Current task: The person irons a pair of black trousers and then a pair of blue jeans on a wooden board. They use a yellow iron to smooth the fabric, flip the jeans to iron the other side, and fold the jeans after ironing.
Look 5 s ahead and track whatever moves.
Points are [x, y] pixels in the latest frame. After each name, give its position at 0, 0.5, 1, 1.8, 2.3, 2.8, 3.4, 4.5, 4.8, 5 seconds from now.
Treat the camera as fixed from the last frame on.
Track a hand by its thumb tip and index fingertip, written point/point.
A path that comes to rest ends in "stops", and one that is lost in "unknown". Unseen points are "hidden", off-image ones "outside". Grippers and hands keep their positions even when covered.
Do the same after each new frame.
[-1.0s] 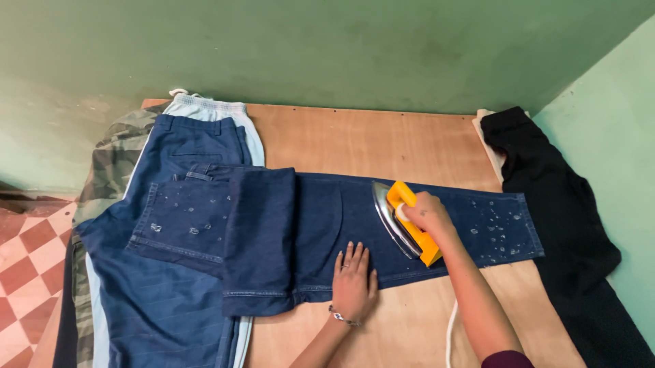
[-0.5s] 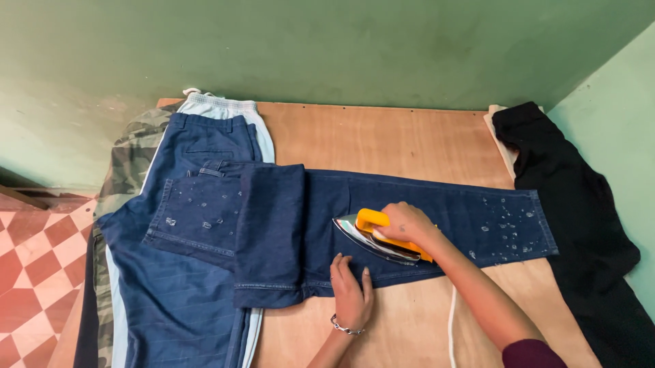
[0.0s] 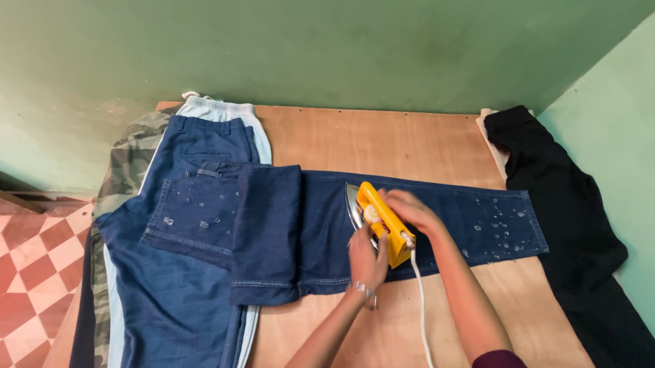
yellow iron: [381, 223] [338, 234] [344, 245] [476, 232] [495, 230] [417, 247] [323, 236] [178, 302] [166, 312] [166, 312]
left hand: [384, 235]/[369, 223] [351, 210]/[335, 205] [367, 228]/[357, 218] [511, 228]/[505, 214] [534, 221]/[523, 204] [442, 231]/[428, 219] [331, 212]/[315, 208] [152, 300]/[133, 313] [166, 275]/[140, 266] [227, 266]/[214, 255]
right hand: [382, 193]/[381, 203] [413, 222]/[440, 204] [452, 225]/[473, 209] [538, 239]/[539, 231] [542, 241]/[544, 231] [447, 218]/[447, 201] [381, 219]/[403, 202] [349, 213]/[354, 198] [217, 268]/[220, 246] [242, 213]/[246, 209]

